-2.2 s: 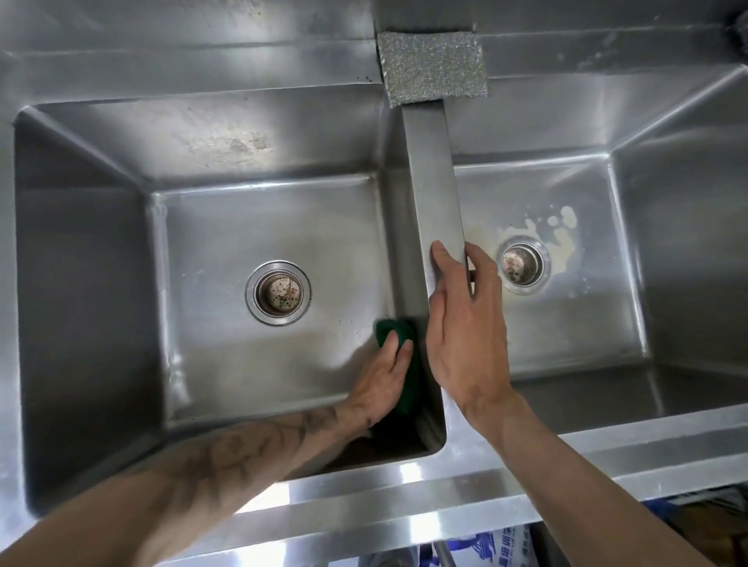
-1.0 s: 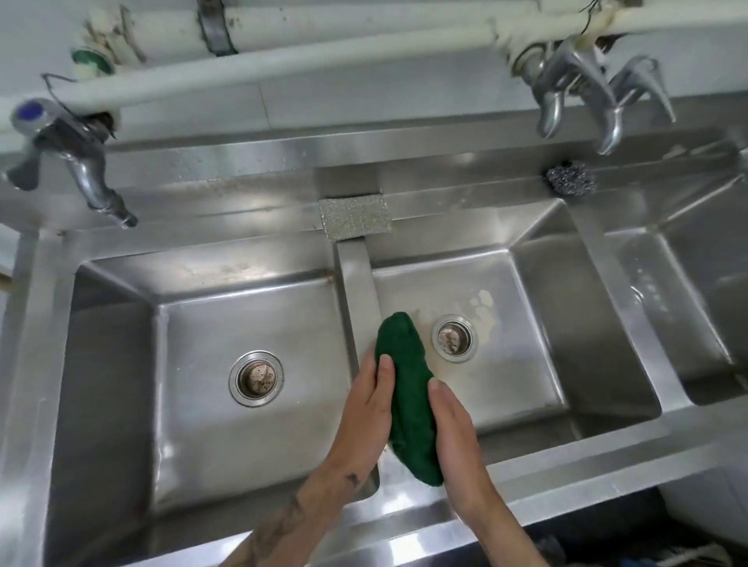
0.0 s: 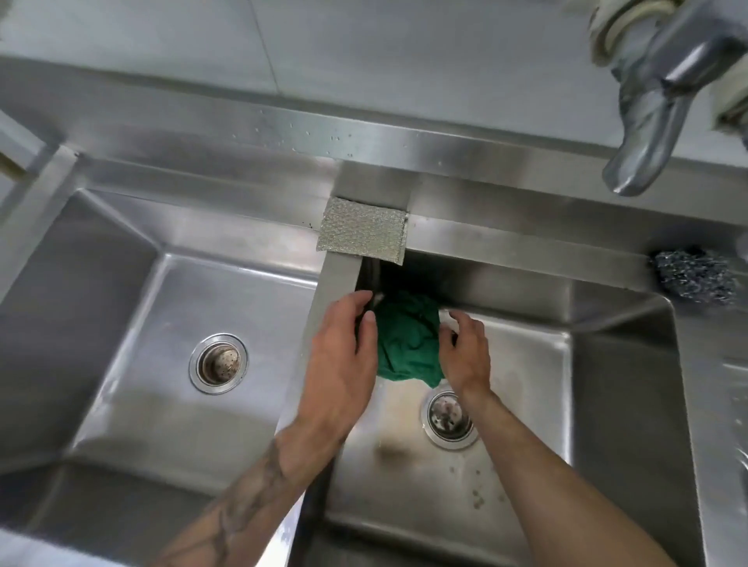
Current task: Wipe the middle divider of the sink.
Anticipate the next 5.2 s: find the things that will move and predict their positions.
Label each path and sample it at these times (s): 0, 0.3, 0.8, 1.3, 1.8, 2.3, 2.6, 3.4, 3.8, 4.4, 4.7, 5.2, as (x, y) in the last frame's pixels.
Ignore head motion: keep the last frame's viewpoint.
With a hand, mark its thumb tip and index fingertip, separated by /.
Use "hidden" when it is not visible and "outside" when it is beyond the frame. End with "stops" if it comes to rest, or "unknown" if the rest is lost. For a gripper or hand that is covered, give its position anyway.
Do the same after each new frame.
green rag: (408, 339) (391, 334) (400, 338) (400, 330) (395, 330) (409, 331) (401, 331) (394, 340) (400, 339) (387, 363) (411, 347) (387, 383)
left hand: (364, 313)/(370, 295) (342, 344)/(338, 307) (339, 343)/(337, 303) (339, 342)/(336, 303) (339, 342)/(336, 303) (340, 342)/(335, 304) (339, 341)/(334, 304) (340, 341)/(334, 305) (326, 392)/(320, 346) (323, 404)/(314, 357) (322, 403)/(314, 355) (324, 402)/(314, 351)
right hand: (445, 326)/(447, 315) (392, 343)/(396, 315) (399, 334)/(415, 317) (394, 329)/(404, 313) (390, 329)/(404, 309) (404, 334)/(413, 312) (389, 331)/(401, 309) (383, 350)/(393, 325) (392, 347)/(399, 322) (380, 376)/(380, 351) (404, 353)/(410, 328) (376, 393)/(378, 368)

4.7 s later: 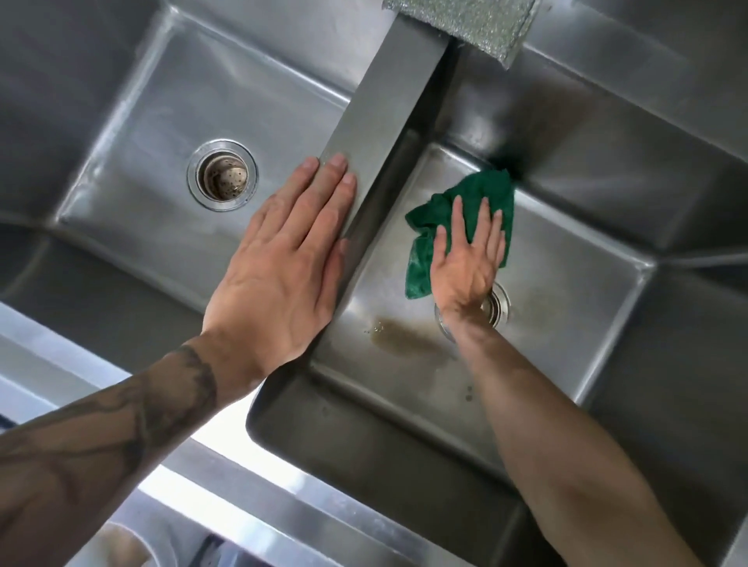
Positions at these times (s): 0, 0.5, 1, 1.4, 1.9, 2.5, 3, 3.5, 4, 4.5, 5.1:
green rag: (456, 222) (415, 255) (394, 307) (397, 339) (395, 353) (362, 335) (381, 331) (428, 345) (501, 365) (449, 363) (514, 358)
left hand: (339, 235)/(342, 169) (342, 234)/(344, 164) (344, 236)/(345, 167) (350, 245)/(341, 167) (354, 251)/(339, 167) (353, 249)/(339, 168) (351, 247)/(336, 168) (351, 245)/(335, 169) (352, 249)/(336, 170) (352, 249)/(338, 169) (358, 255)/(342, 172)
right hand: (446, 225)/(463, 198) (398, 262)/(409, 235) (382, 322)/(383, 289) (392, 359)/(384, 327) (387, 372)/(377, 340) (349, 354)/(341, 321) (375, 350)/(367, 318) (418, 367)/(414, 331) (485, 378)/(493, 345) (438, 381)/(435, 345) (501, 372)/(514, 340)

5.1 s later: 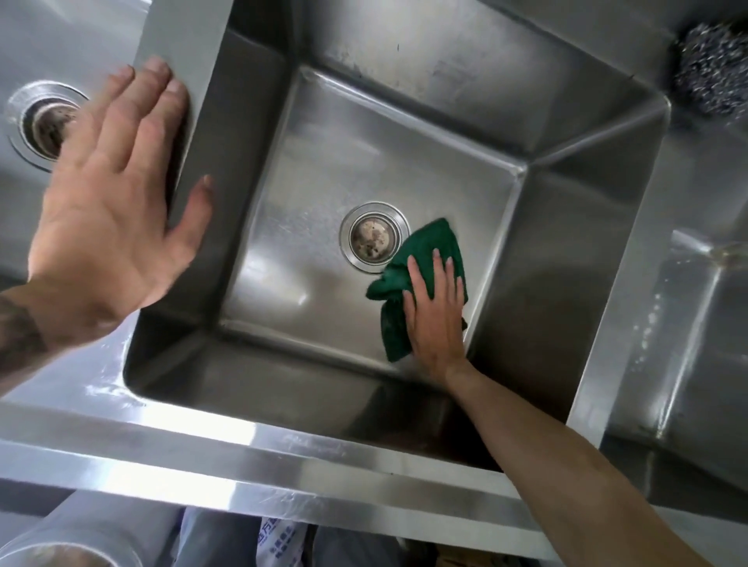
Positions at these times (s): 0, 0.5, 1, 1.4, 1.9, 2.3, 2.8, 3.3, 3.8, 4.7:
green rag: (421, 275) (444, 246) (461, 209) (465, 200) (436, 253) (439, 300) (429, 329) (378, 354) (461, 203) (296, 98)
left hand: (207, 174)/(162, 78) (207, 185)/(185, 85) (205, 173)/(165, 75) (209, 177)/(174, 80) (207, 171)/(167, 67) (207, 178)/(171, 82) (204, 172)/(167, 81) (202, 172)/(168, 79) (199, 176)/(167, 80) (192, 167)/(169, 85)
right hand: (411, 289)/(419, 258) (437, 253)/(454, 230) (449, 212)/(468, 191) (456, 201)/(473, 180) (429, 256)/(444, 233) (430, 303)/(450, 278) (415, 330)/(450, 310) (388, 349)/(407, 331) (467, 205)/(496, 191) (300, 78)/(317, 75)

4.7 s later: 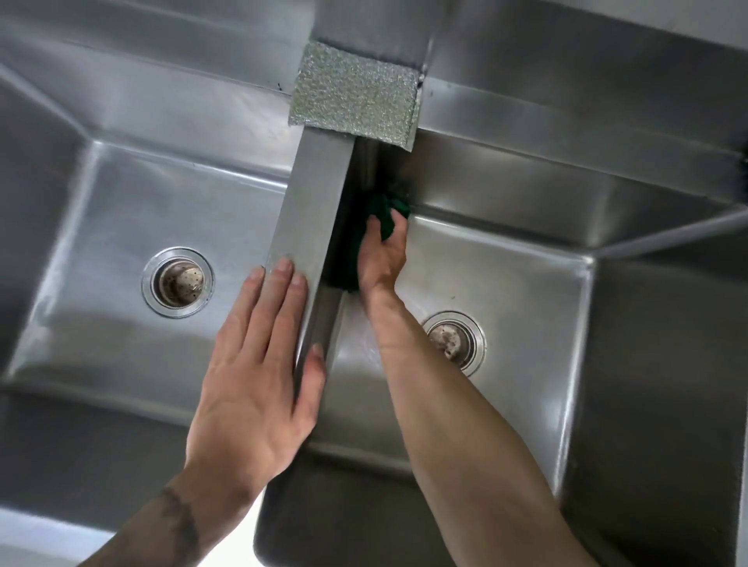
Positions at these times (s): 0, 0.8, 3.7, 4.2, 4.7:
green rag: (368, 234) (373, 188) hidden (321, 376) (302, 454)
right hand: (372, 220)/(384, 212) (356, 186)/(371, 179) unknown

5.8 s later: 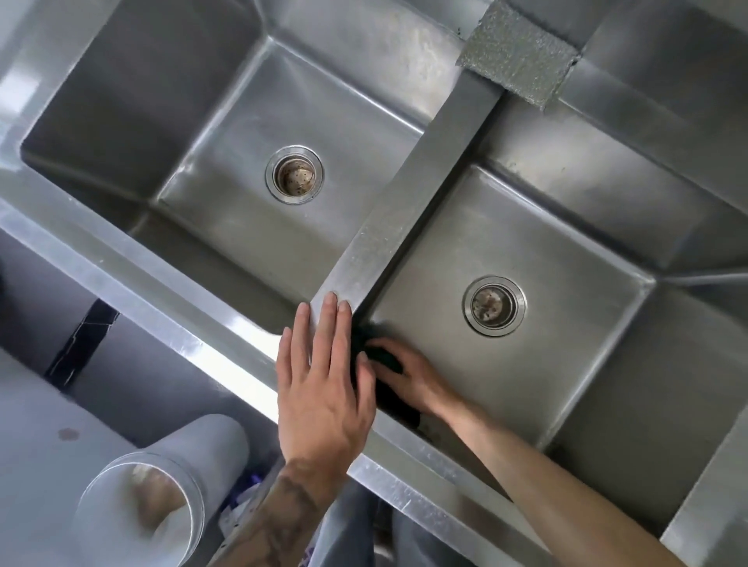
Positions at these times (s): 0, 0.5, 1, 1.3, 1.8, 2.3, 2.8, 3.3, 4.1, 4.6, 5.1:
green rag: (380, 372) (402, 390) (421, 404) (449, 422) (457, 429) (476, 452) (473, 444) (491, 455) (502, 457) (498, 453) (578, 467)
left hand: (361, 353)/(336, 305) (360, 355)/(335, 303) (365, 359)/(337, 313) (413, 399)/(380, 356) (412, 398)/(383, 358) (414, 399)/(385, 359) (414, 399)/(388, 360) (416, 399)/(388, 360) (418, 401)/(389, 362) (416, 403)/(390, 367) (571, 428)/(560, 414)
right hand: (371, 360)/(367, 347) (409, 391)/(401, 376) (424, 403)/(415, 388) (451, 430)/(440, 418) (467, 441)/(456, 425) (486, 457)/(473, 444) (482, 450)/(468, 434) (495, 460)/(483, 444) (501, 455)/(494, 440) (498, 453)/(491, 439) (590, 435)/(575, 416)

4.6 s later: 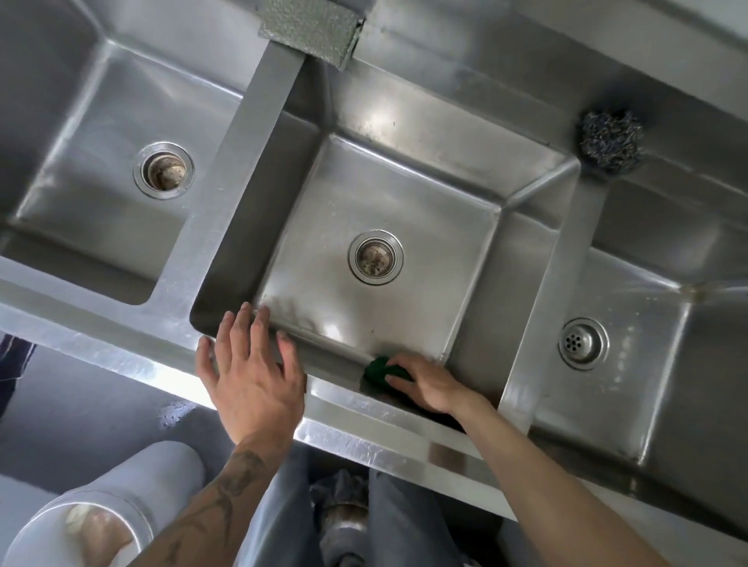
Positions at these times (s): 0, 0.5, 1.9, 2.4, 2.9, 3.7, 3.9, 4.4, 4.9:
green rag: (389, 378) (420, 354) (465, 386) (476, 384) (475, 357) (510, 299) (490, 301) (503, 273) (518, 250)
left hand: (278, 335)/(258, 314) (405, 322)/(407, 319) (479, 354)/(473, 359) (486, 347)/(479, 355) (483, 326)/(483, 335) (518, 271)/(513, 274) (500, 270)/(494, 277) (514, 243)/(506, 248) (530, 217)/(523, 223)
right hand: (386, 376)/(384, 369) (420, 323)/(414, 315) (539, 367)/(558, 350) (540, 365)/(551, 349) (550, 331)/(555, 321) stops

